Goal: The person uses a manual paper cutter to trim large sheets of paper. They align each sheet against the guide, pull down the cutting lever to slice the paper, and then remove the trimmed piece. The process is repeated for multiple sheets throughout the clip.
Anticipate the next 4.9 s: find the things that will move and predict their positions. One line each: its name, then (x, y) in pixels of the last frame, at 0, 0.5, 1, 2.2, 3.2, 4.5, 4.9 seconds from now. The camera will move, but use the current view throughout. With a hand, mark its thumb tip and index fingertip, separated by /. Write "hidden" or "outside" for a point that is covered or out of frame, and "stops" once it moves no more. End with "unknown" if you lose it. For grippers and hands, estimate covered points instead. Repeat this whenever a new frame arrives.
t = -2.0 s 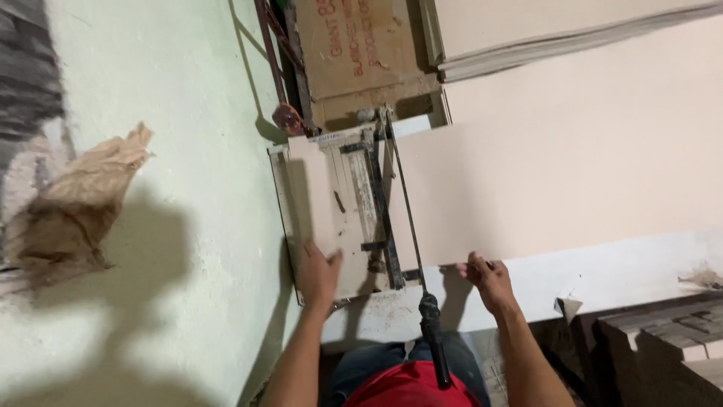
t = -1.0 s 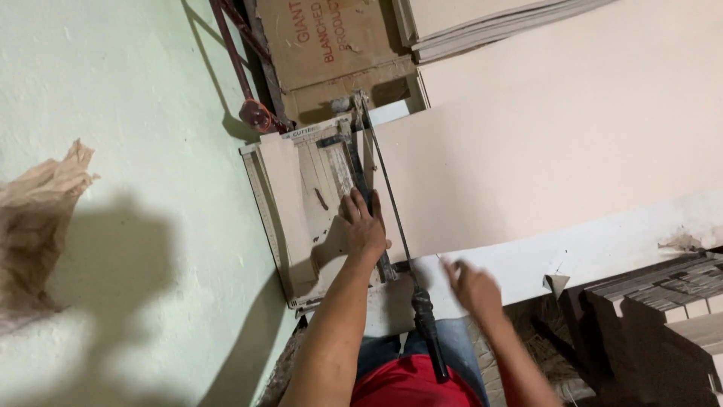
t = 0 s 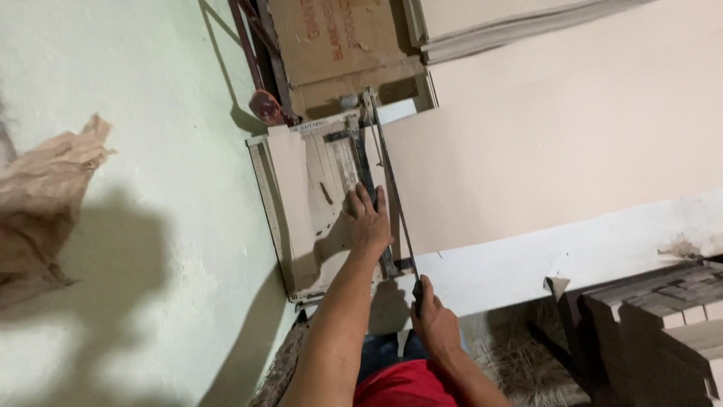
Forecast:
black-handled cutter lever: (410, 251) (414, 275) stops
large beige paper sheet: (565, 153) (565, 153) (555, 151) (554, 162) (565, 161) (540, 161) (559, 158)
narrow beige paper strip: (382, 190) (383, 196) (294, 194) (291, 202) (291, 202) hidden hidden
narrow beige paper strip: hidden hidden hidden hidden (379, 203) (292, 197) (292, 197)
left hand: (393, 240)/(379, 187) (408, 235)/(409, 232) (329, 262)/(335, 255) (394, 244)/(378, 195) (392, 254)/(386, 263) (384, 221)/(372, 182) (388, 239)/(377, 203)
right hand: (412, 307)/(422, 277) (431, 283)/(424, 273) (407, 260)/(397, 234) (477, 243)/(476, 248) (440, 280)/(430, 287) (453, 249)/(446, 261) (440, 265)/(441, 272)

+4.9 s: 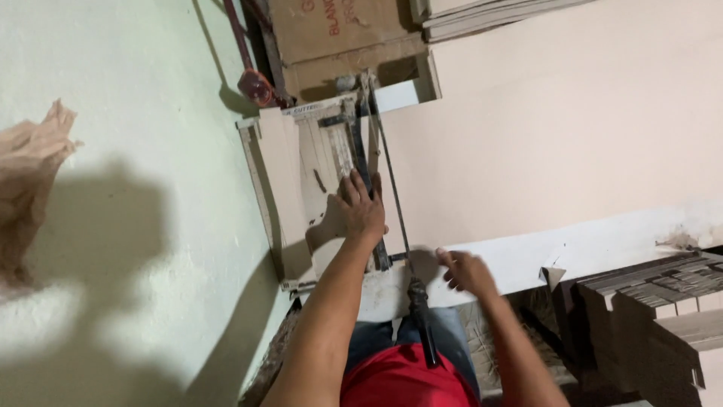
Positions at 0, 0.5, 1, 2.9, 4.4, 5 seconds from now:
black-handled cutter lever: (410, 267) (405, 243) (412, 266) (412, 266) (407, 238) (413, 267)
narrow beige paper strip: hidden (383, 185) (337, 190) (290, 190) hidden hidden
narrow beige paper strip: hidden hidden hidden (370, 191) (294, 187) hidden
narrow beige paper strip: hidden hidden hidden hidden (383, 178) (313, 180)
left hand: (385, 229)/(375, 191) (389, 230)/(378, 174) (365, 248)/(364, 251) (383, 249)/(374, 257) (389, 232)/(377, 173) (320, 243)/(320, 246)
right hand: (438, 257)/(439, 263) (415, 303)/(419, 266) (477, 250)/(476, 260) (460, 261)/(451, 264) (407, 301)/(420, 266) (497, 230)/(500, 237)

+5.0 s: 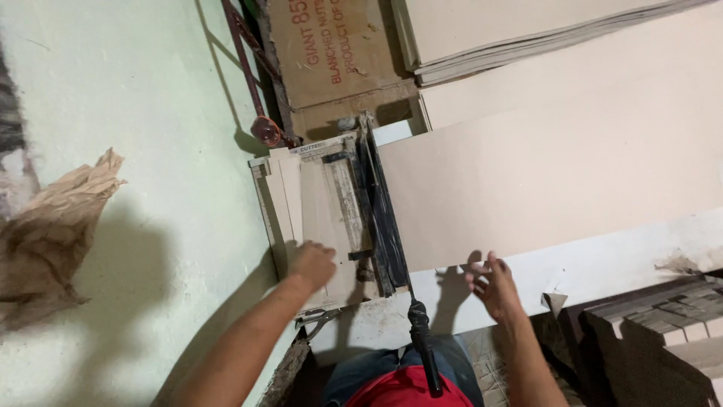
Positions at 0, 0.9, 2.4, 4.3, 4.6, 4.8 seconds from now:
large beige paper sheet: (551, 175) (531, 182) (534, 178) (534, 178) (534, 178) (539, 188)
narrow beige paper strip: (315, 209) (291, 211) (292, 222) hidden hidden hidden
narrow beige paper strip: hidden hidden (348, 215) (290, 218) (290, 218) hidden
narrow beige paper strip: hidden hidden hidden (385, 205) (361, 218) (300, 213)
left hand: (321, 268)/(322, 270) (309, 215)/(272, 201) (372, 278)/(370, 278) (382, 250)/(396, 213) (373, 278)/(381, 275) (314, 277)/(318, 267)
right hand: (489, 252)/(493, 259) (459, 257)/(453, 263) (463, 273)/(458, 282) (410, 322)/(425, 290) (458, 273)/(456, 279) (490, 250)/(491, 259)

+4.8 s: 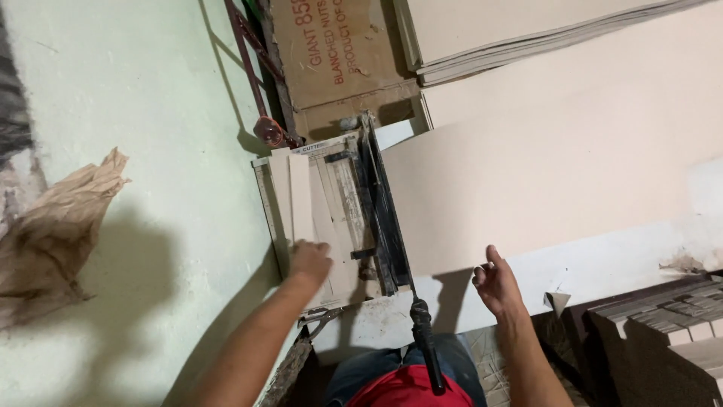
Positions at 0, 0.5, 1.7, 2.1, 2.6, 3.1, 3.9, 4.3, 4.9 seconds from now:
large beige paper sheet: (540, 187) (509, 185) (515, 181) (527, 196) (502, 183) (511, 182) (511, 182) (511, 182) (499, 188)
narrow beige paper strip: hidden hidden (370, 219) (312, 206) (286, 211) (291, 214) (291, 214) hidden hidden
narrow beige paper strip: hidden hidden hidden hidden hidden hidden (384, 206) (328, 219) (286, 226)
left hand: (316, 277)/(319, 267) (385, 251)/(373, 215) (377, 275)/(377, 274) (322, 240)/(305, 206) (331, 213)/(306, 185) (382, 247)/(375, 200) (388, 248)/(385, 204) (359, 277)/(355, 284) (381, 254)/(375, 211)
right hand: (491, 249)/(492, 258) (455, 255)/(451, 268) (450, 276)/(447, 284) (495, 271)/(497, 285) (457, 255)/(450, 264) (391, 336)/(417, 285) (407, 325)/(423, 290) (468, 261)/(471, 265) (455, 257)/(450, 265)

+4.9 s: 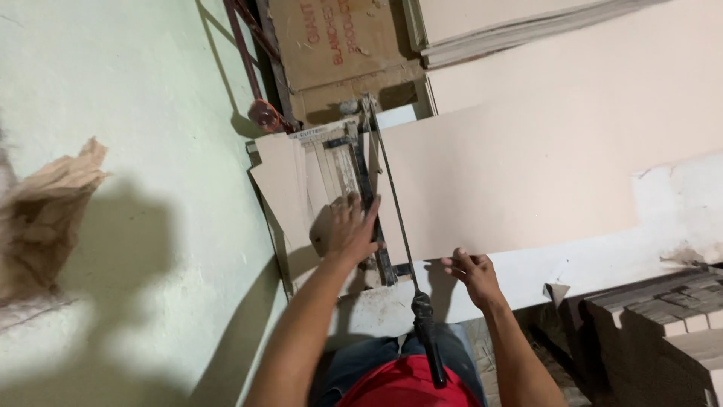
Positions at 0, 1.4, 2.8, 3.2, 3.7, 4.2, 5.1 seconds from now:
large beige paper sheet: (506, 181) (510, 188) hidden (539, 174) (519, 208) (500, 185) (497, 177)
narrow beige paper strip: hidden (356, 209) (285, 214) (292, 212) (292, 212) (292, 212) hidden
left hand: (383, 248)/(378, 203) (381, 278)/(383, 282) (325, 262)/(290, 233) (352, 314)/(328, 279) (364, 299)/(352, 259) (392, 252)/(380, 212) (388, 247)/(378, 196)
right hand: (459, 252)/(453, 259) (457, 309)/(458, 287) unknown

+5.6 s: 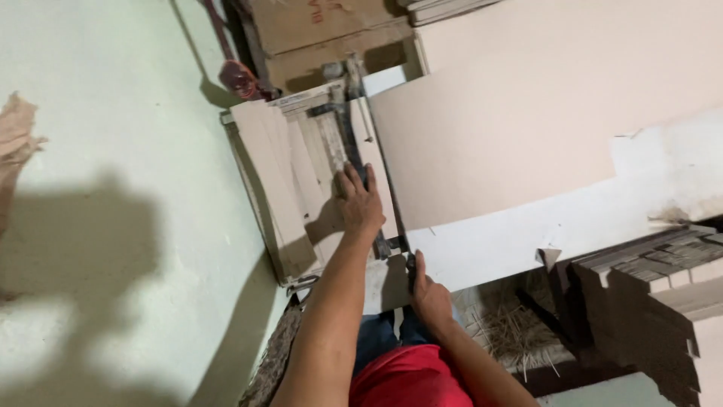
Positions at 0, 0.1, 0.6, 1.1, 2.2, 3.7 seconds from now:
black-handled cutter lever: (401, 230) (406, 230) (412, 253) (412, 253) (403, 222) (410, 258)
large beige paper sheet: (495, 139) (495, 139) (495, 139) (498, 163) (487, 132) (480, 168)
narrow beige paper strip: (375, 167) (375, 167) (335, 178) (286, 179) (271, 172) hidden
narrow beige paper strip: hidden hidden hidden hidden (374, 159) (274, 177)
left hand: (383, 221)/(371, 169) (383, 222)/(371, 169) (363, 255)/(364, 255) (338, 227)/(335, 202) (389, 224)/(372, 170) (289, 203)/(255, 169)
right hand: (417, 294)/(423, 258) (412, 295)/(423, 258) (461, 256)/(454, 263) (470, 232)/(473, 239) (420, 296)/(424, 258) (468, 238)/(476, 244)

